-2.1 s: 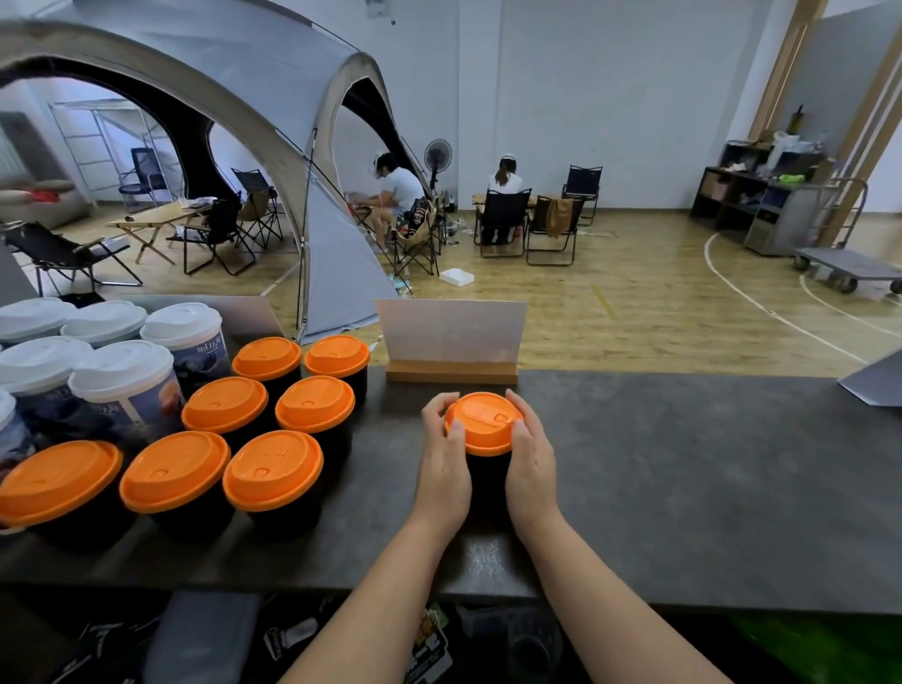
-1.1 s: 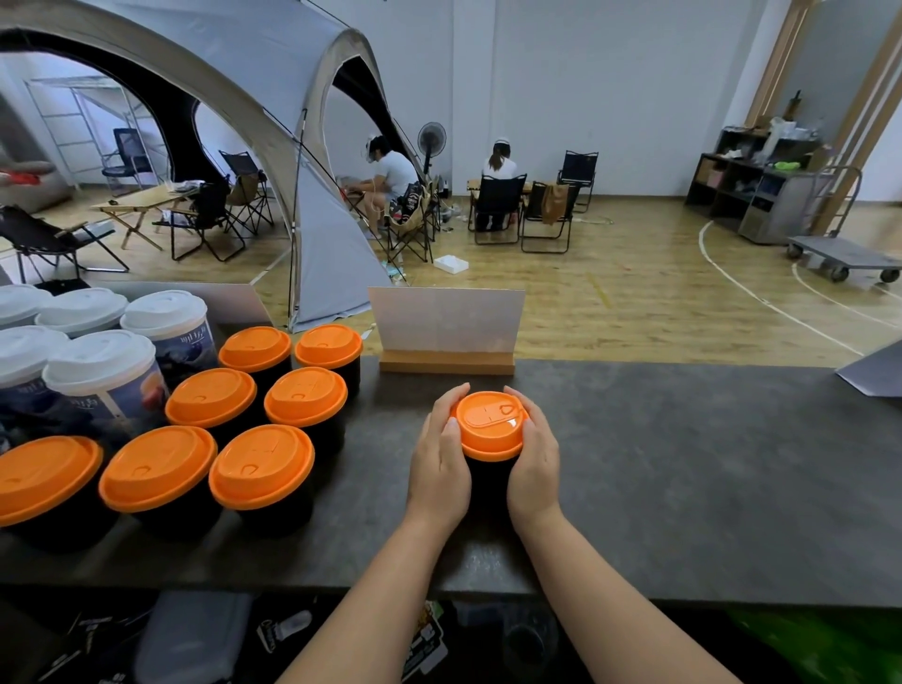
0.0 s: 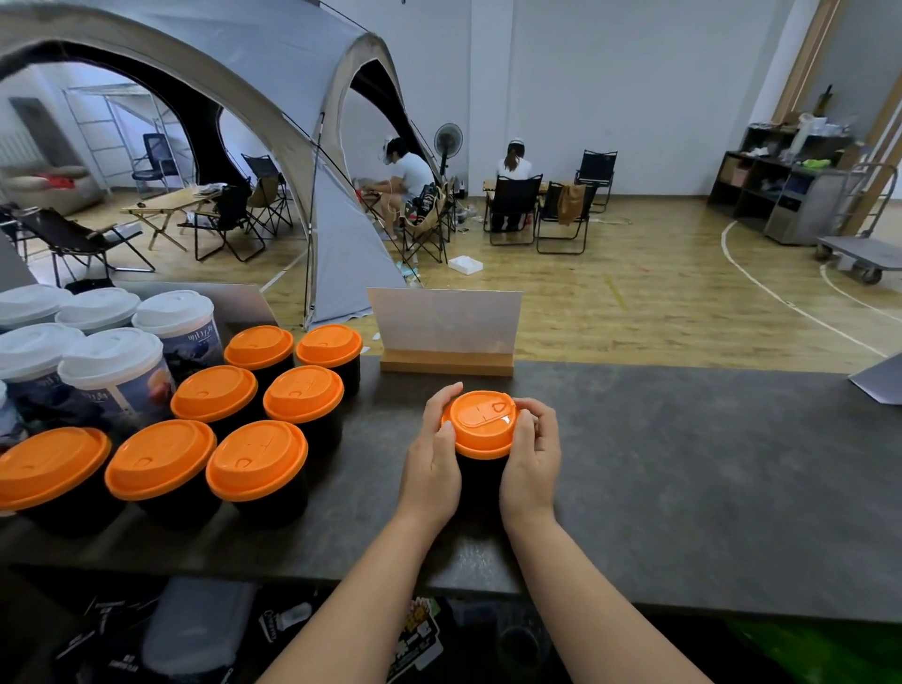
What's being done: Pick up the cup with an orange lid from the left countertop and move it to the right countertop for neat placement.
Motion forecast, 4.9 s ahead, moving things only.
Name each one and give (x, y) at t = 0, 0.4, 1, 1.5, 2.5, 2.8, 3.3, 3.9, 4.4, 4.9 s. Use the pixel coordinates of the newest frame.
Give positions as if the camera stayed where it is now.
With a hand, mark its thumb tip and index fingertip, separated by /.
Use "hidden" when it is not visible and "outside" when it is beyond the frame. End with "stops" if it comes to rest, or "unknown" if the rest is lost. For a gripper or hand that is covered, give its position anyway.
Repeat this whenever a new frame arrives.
black cup with orange lid: (482, 439) (481, 438) (479, 440) (488, 442) outside outside outside outside outside outside
left hand: (452, 417)/(465, 390) (449, 410)/(464, 392) (444, 417)/(461, 395) (431, 422)/(463, 418) outside outside outside outside outside outside
right hand: (522, 410)/(511, 398) (509, 419)/(496, 396) (509, 419)/(496, 397) (538, 422)/(516, 396) outside outside outside outside outside outside

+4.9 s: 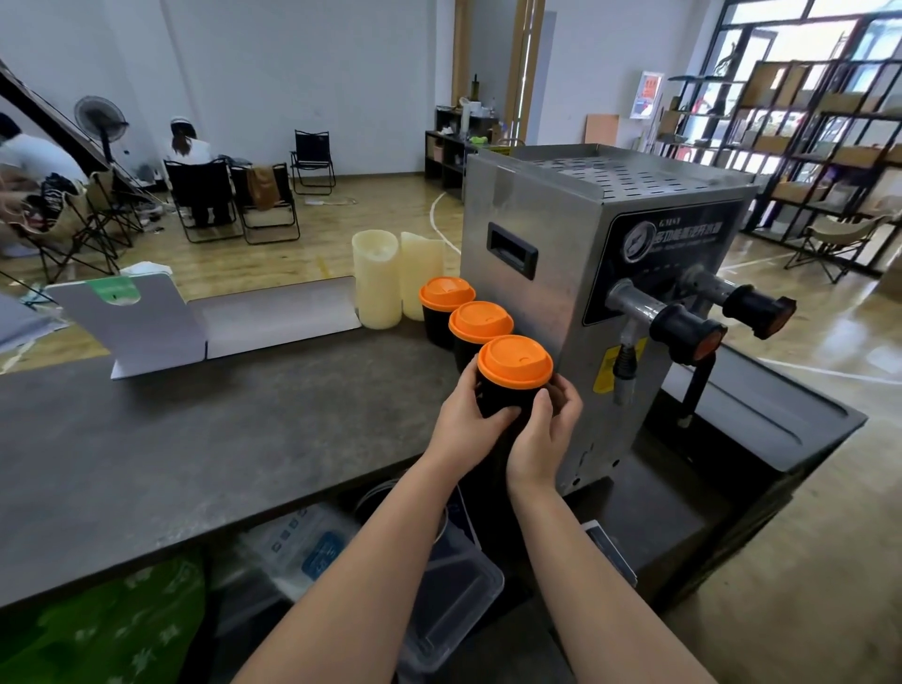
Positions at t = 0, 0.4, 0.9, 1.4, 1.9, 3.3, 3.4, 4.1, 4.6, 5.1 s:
left hand: (514, 412)/(489, 351) (513, 411)/(487, 354) (432, 413)/(416, 376) outside unknown
right hand: (543, 391)/(553, 377) (544, 392)/(551, 378) (497, 431)/(499, 406) outside unknown

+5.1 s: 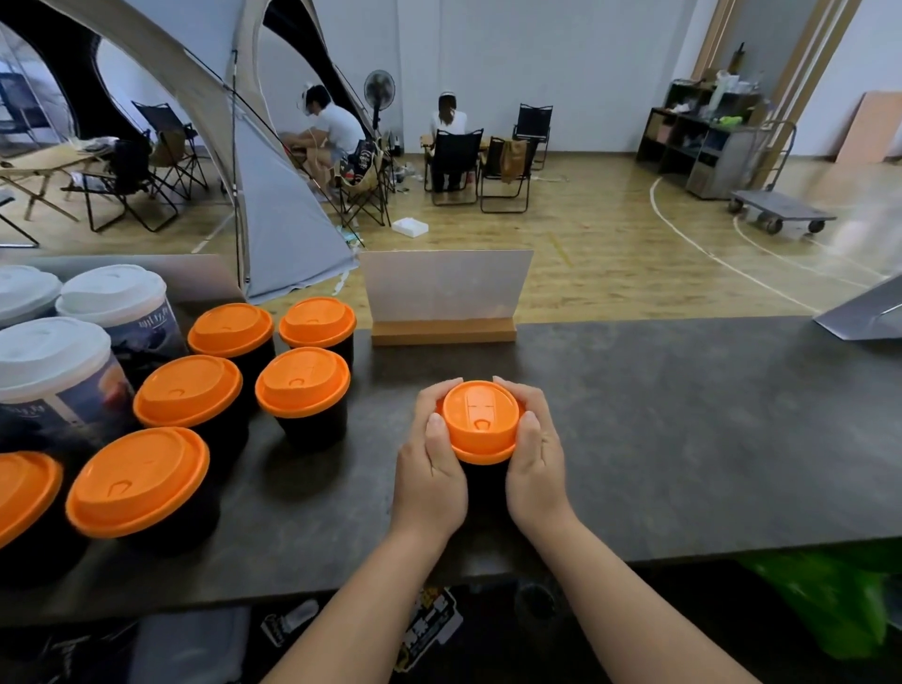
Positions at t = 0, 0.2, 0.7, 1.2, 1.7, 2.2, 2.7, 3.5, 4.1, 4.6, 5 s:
left hand: (439, 408)/(461, 383) (439, 409)/(460, 386) (430, 415)/(443, 404) (444, 411)/(461, 382) (445, 416)/(459, 382) (450, 416)/(466, 385) (431, 421)/(448, 404) (446, 423)/(461, 389) (446, 421)/(462, 388) (450, 420)/(463, 388) (411, 405)/(429, 406)
right hand: (520, 407)/(496, 385) (523, 406)/(496, 383) (529, 404)/(502, 385) (512, 412)/(496, 385) (523, 412)/(499, 387) (520, 413)/(499, 387) (532, 405)/(502, 394) (521, 411)/(499, 393) (522, 411)/(516, 369) (522, 414)/(498, 388) (501, 422)/(506, 376)

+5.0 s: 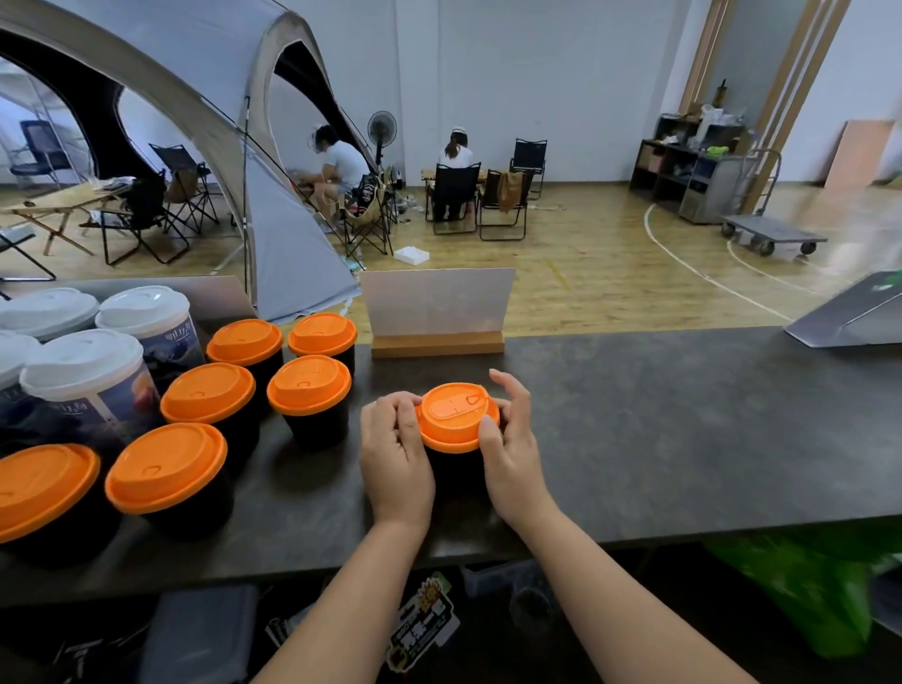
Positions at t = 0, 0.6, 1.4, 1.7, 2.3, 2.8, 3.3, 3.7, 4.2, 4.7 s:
black cup with orange lid: (457, 432) (447, 429) (442, 421) (454, 415) (679, 432) outside outside outside outside outside
left hand: (403, 401)/(418, 402) (409, 403)/(426, 378) (407, 406)/(415, 391) (418, 406)/(428, 377) (616, 432)/(610, 385) (873, 416)/(853, 366) outside outside outside outside
right hand: (481, 413)/(485, 373) (466, 418)/(464, 384) (461, 415)/(466, 381) (481, 405)/(485, 378) (687, 419)/(670, 388) outside outside outside outside outside

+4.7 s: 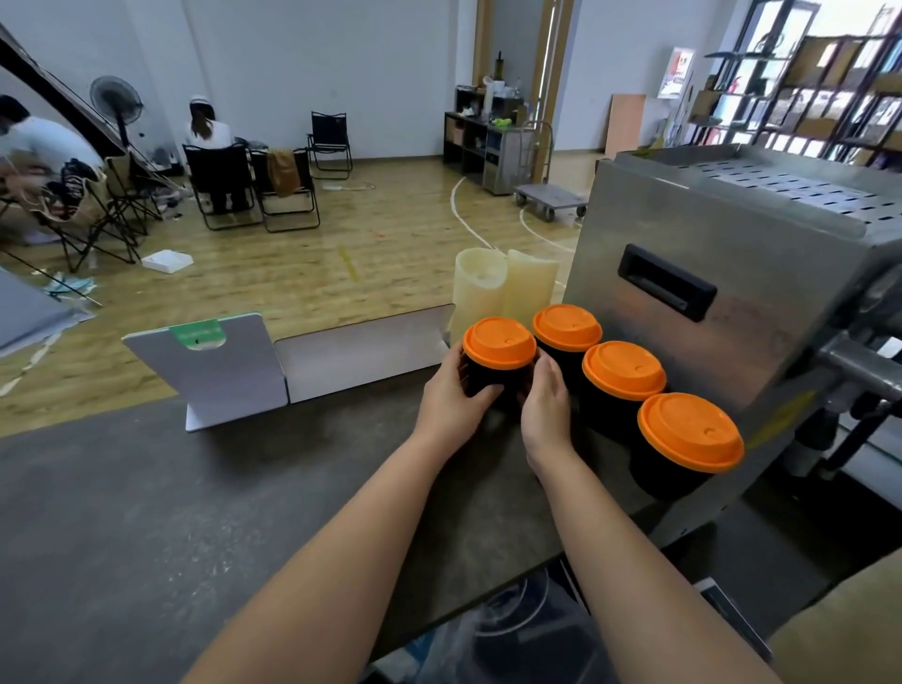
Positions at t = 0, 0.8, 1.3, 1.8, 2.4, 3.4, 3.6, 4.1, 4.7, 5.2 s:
black cup with orange lid: (498, 360) (499, 354) (482, 370) hidden hidden hidden hidden hidden hidden hidden
left hand: (497, 388)/(476, 337) (486, 386)/(455, 336) (240, 445)/(274, 444) unknown
right hand: (543, 355)/(537, 341) (546, 363)/(543, 358) (417, 463)/(410, 440) outside unknown

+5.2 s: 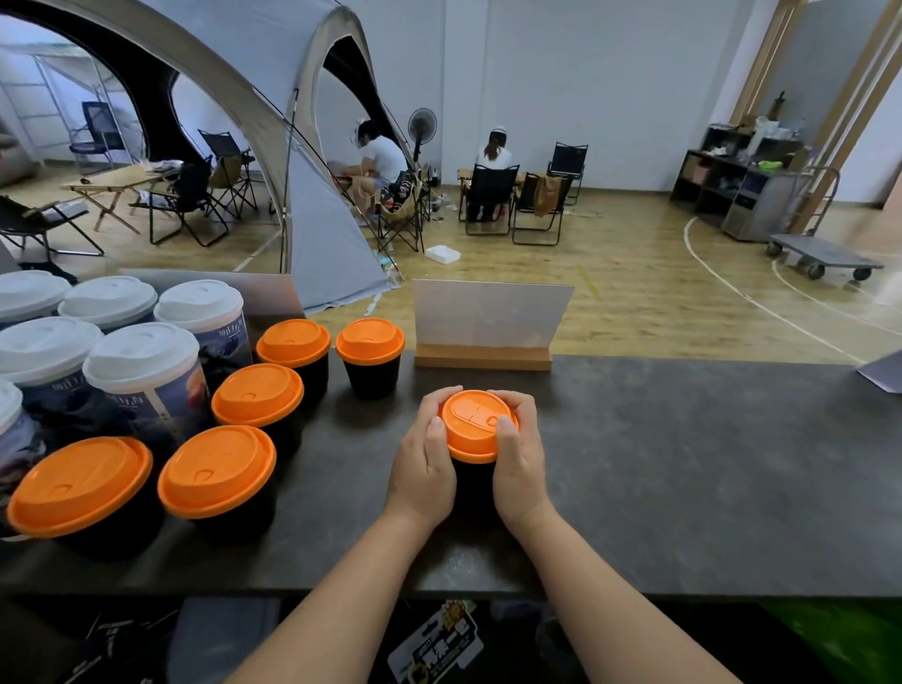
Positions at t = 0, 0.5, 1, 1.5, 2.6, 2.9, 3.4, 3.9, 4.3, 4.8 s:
black cup with orange lid: (476, 440) (484, 441) (492, 444) (488, 443) (488, 439) (489, 439) (487, 440) (475, 439) (574, 454) outside
left hand: (442, 413)/(461, 390) (459, 426)/(458, 408) (477, 434)/(485, 410) (486, 426)/(466, 381) (456, 419)/(467, 398) (464, 421)/(465, 385) (453, 417)/(469, 390) (418, 428)/(424, 427) (528, 434)/(527, 401) (866, 491)/(898, 472)
right hand: (491, 412)/(488, 392) (507, 401)/(504, 395) (528, 417)/(502, 400) (531, 416)/(511, 402) (533, 415)/(516, 399) (525, 422)/(509, 394) (528, 421)/(511, 398) (515, 423)/(513, 406) (624, 450)/(593, 454) outside

